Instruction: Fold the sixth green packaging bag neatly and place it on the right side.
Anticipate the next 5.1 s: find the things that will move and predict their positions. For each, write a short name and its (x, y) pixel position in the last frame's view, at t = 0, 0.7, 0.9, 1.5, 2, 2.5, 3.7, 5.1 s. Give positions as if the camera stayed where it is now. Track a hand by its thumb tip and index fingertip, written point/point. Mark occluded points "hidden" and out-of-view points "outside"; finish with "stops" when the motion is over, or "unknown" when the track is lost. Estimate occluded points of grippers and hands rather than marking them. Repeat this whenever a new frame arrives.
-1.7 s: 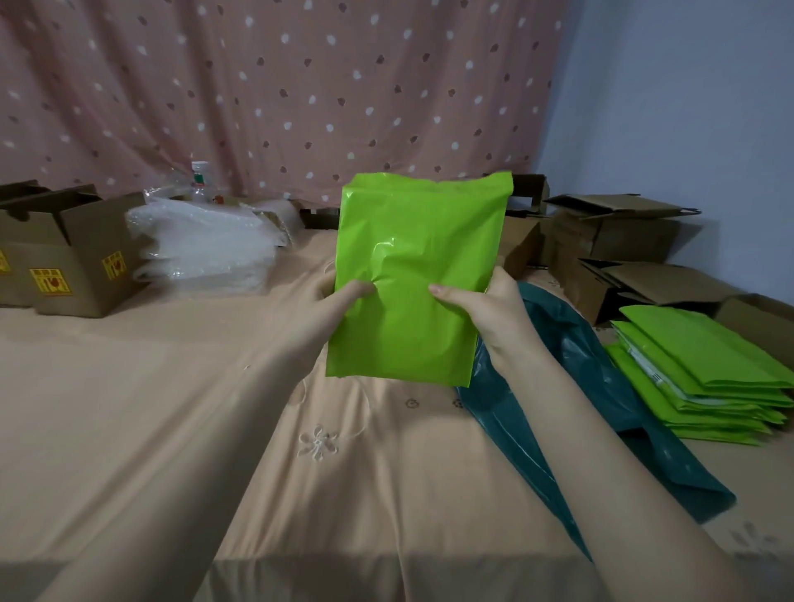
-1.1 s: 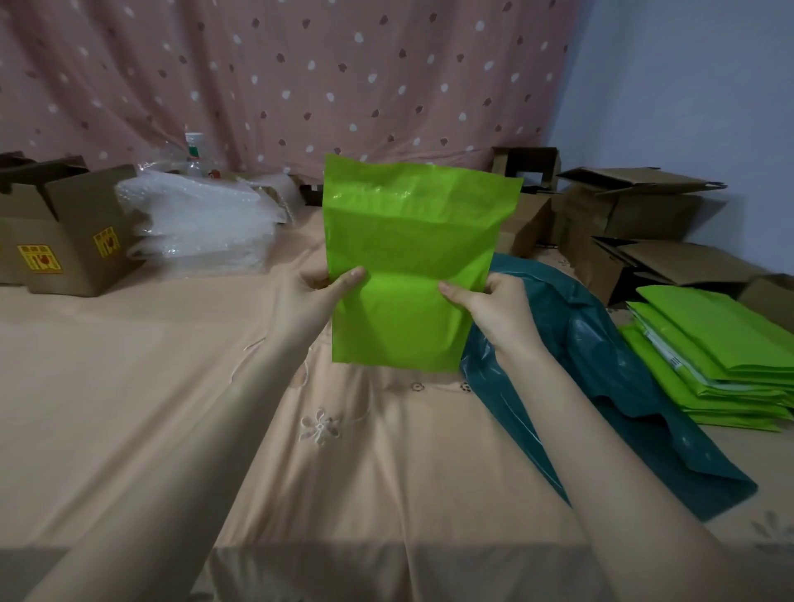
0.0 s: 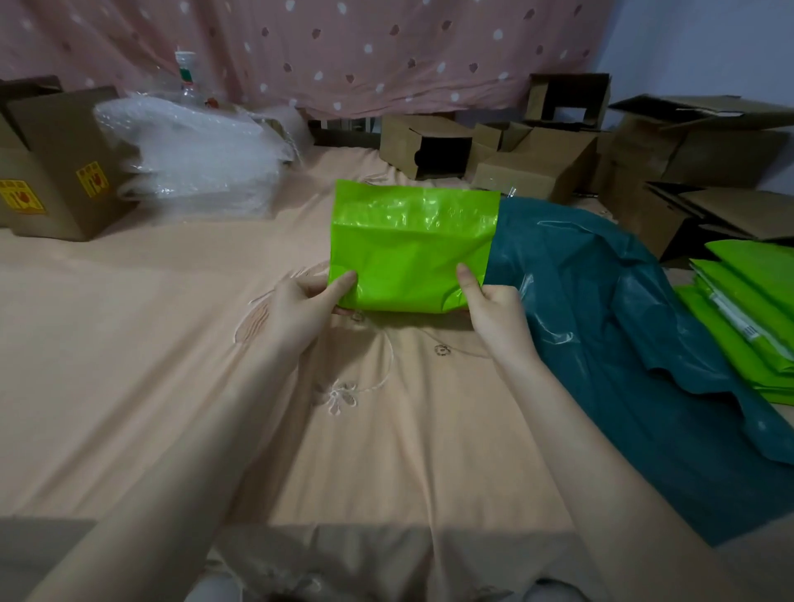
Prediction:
lime green packaging bag: (412, 251) (405, 270) (403, 277) (398, 285) (396, 271) (395, 273) (397, 278) (396, 290)
left hand: (351, 273)/(358, 287) (364, 262)/(360, 282) (360, 266)/(357, 279) (348, 263)/(335, 285) (347, 248)/(359, 252) (342, 245)/(351, 245) (338, 245)/(349, 244) (383, 251)/(336, 218)
right hand: (455, 265)/(490, 309) (427, 267)/(434, 283) (431, 253)/(431, 267) (434, 265)/(452, 294) (435, 256)/(432, 261) (439, 247)/(431, 261) (447, 241)/(452, 274) (412, 252)/(452, 232)

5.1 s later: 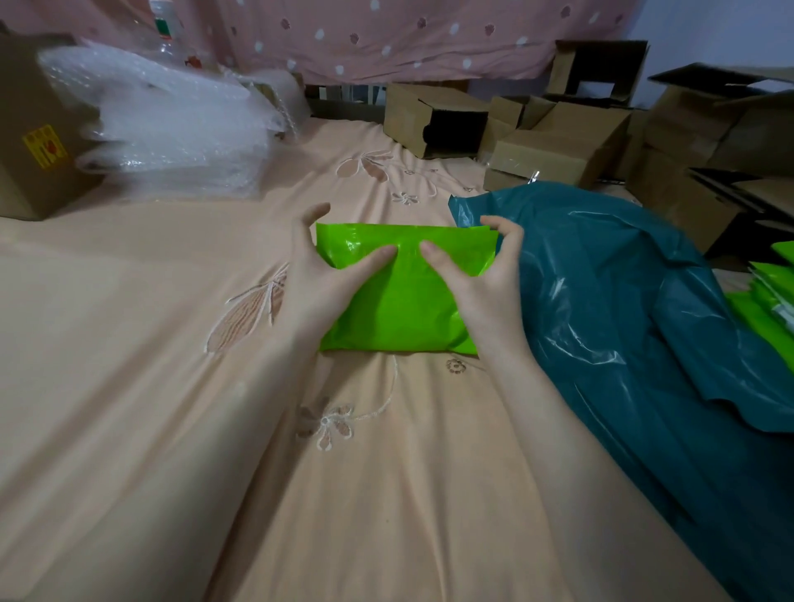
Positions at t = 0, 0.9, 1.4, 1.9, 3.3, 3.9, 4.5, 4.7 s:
lime green packaging bag: (403, 290) (400, 311) (397, 316) (394, 313) (379, 309) (378, 312) (388, 310) (382, 313)
left hand: (389, 243)/(333, 200) (353, 256)/(354, 237) (393, 309)/(398, 276) (386, 297)/(386, 263) (426, 295)/(419, 260) (417, 308)/(415, 267) (372, 294)/(350, 256) (370, 305)/(328, 278)
right hand: (424, 245)/(472, 222) (447, 263)/(447, 241) (396, 306)/(392, 278) (396, 298)/(391, 269) (419, 294)/(421, 269) (413, 301)/(416, 278) (430, 302)/(450, 270) (417, 309)/(447, 270)

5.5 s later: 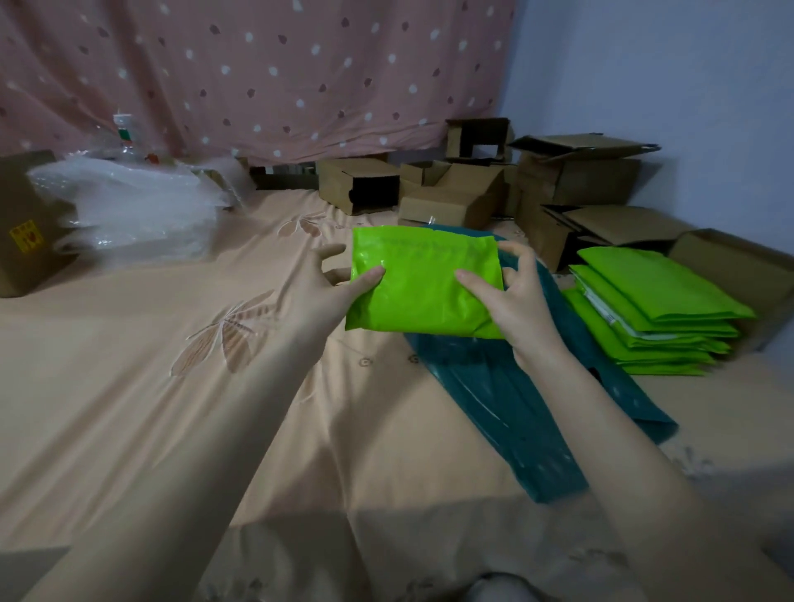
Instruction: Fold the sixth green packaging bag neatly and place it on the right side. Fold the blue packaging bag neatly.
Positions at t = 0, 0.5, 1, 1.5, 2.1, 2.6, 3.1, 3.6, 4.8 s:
lime green packaging bag: (424, 282) (600, 247) (686, 251) (659, 263) (651, 264) (647, 268) (652, 266) (675, 271) (675, 271)
teal blue packaging bag: (515, 360) (515, 360) (515, 360) (515, 360) (515, 360) (515, 360) (515, 360) (515, 360) (422, 350)
left hand: (379, 266)/(350, 246) (551, 244)/(510, 207) (678, 244)/(641, 227) (661, 262)/(622, 241) (661, 280)/(636, 252) (658, 276)/(631, 255) (652, 256)/(628, 236) (553, 290)/(530, 254) (365, 336)/(359, 315)
right hand: (456, 270)/(490, 243) (628, 266)/(665, 247) (752, 261)/(737, 255) (694, 277)/(702, 276) (664, 277)/(684, 248) (665, 275)/(676, 255) (683, 252)/(689, 234) (587, 295)/(588, 268) (418, 384)/(440, 342)

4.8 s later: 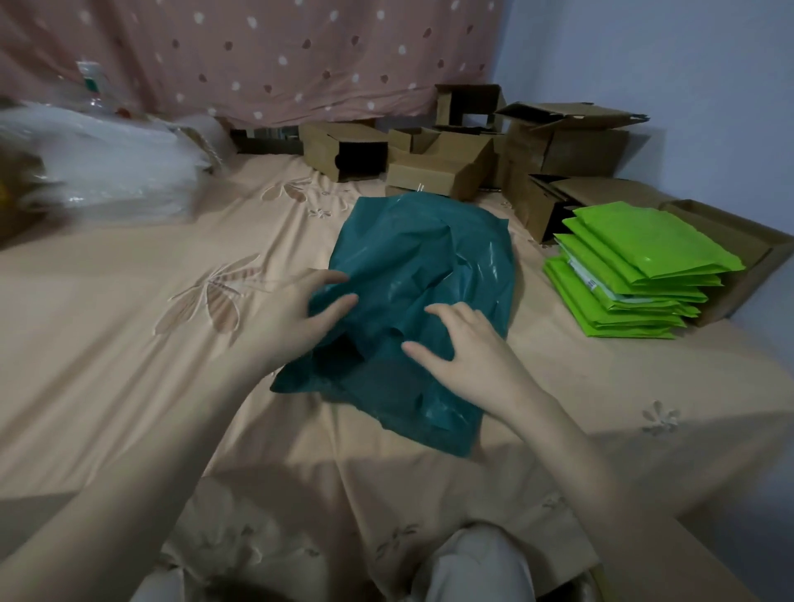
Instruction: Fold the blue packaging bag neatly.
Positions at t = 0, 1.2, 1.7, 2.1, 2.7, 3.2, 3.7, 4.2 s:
teal blue packaging bag: (409, 310) (421, 302) (415, 300) (419, 300) (435, 289) (431, 281) stops
left hand: (353, 296)/(347, 276) (315, 376)/(351, 334) (529, 394)/(513, 366) (530, 342)/(539, 331) (383, 355)/(380, 340) (385, 338)/(378, 313) (380, 331)/(385, 331) (361, 316)/(361, 319)
right hand: (405, 342)/(427, 303) (501, 364)/(498, 327) (527, 354)/(504, 332) (529, 375)/(509, 345) (562, 331)/(565, 297) (439, 324)/(407, 305) (425, 327)/(421, 325) (434, 324)/(429, 330)

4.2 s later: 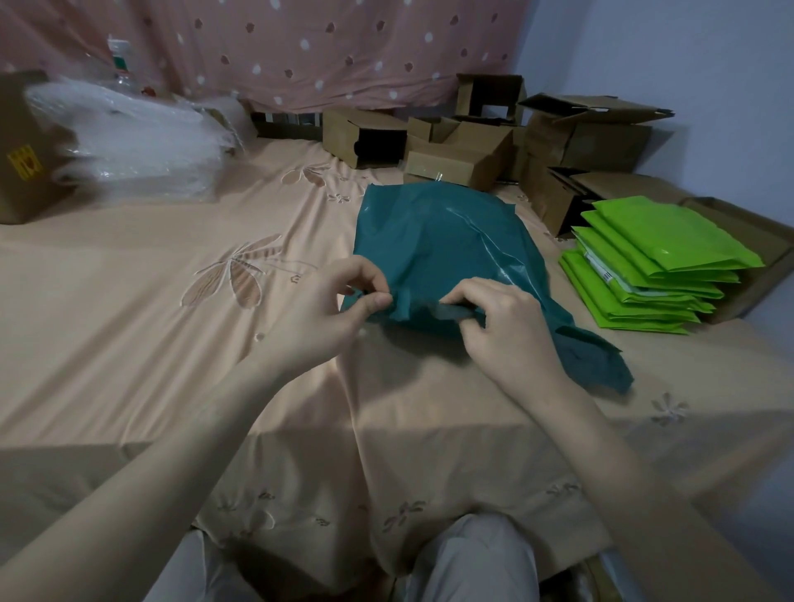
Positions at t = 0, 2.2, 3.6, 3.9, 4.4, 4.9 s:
teal blue packaging bag: (453, 263) (465, 234) (453, 216) (456, 194) (438, 260) (437, 240)
left hand: (385, 295)/(385, 298) (359, 197)/(349, 179) (357, 198)/(359, 221) (330, 186)/(330, 220) (336, 232)/(337, 242) (344, 172)/(338, 179)
right hand: (454, 307)/(450, 312) (555, 261)/(565, 250) (558, 217)/(543, 224) (583, 206)/(563, 229) (546, 242)/(545, 271) (539, 193)/(534, 191)

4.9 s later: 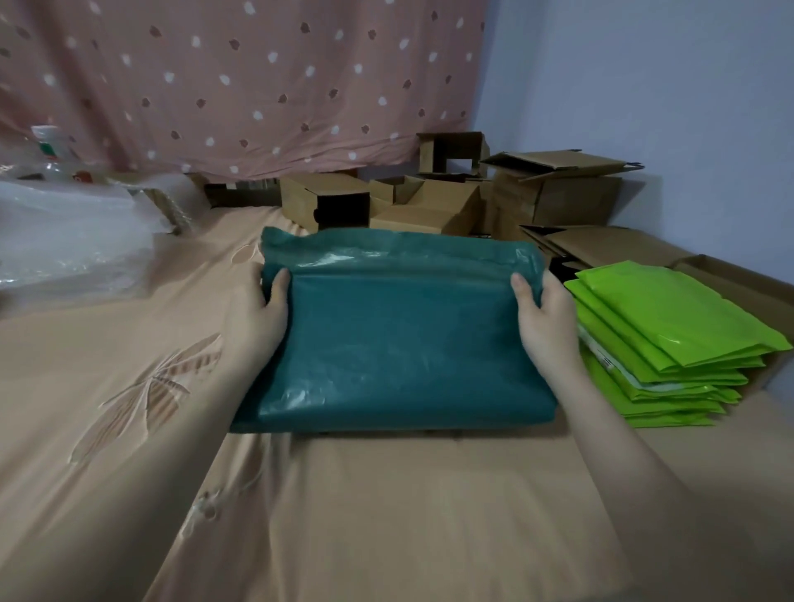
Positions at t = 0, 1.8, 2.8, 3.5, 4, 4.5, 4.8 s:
teal blue packaging bag: (401, 335) (390, 336) (383, 335) (380, 405) (392, 411) (378, 429) (378, 424)
left hand: (283, 267)/(279, 273) (263, 251)/(280, 255) (255, 249)/(262, 255) (261, 300)/(260, 303) (373, 310)/(368, 299) (387, 356)/(392, 337) (381, 335)/(374, 359)
right hand: (513, 274)/(507, 269) (524, 266)/(506, 259) (523, 264)/(524, 260) (500, 308)/(528, 295) (454, 310)/(459, 296) (390, 351)/(382, 347) (399, 350)/(409, 371)

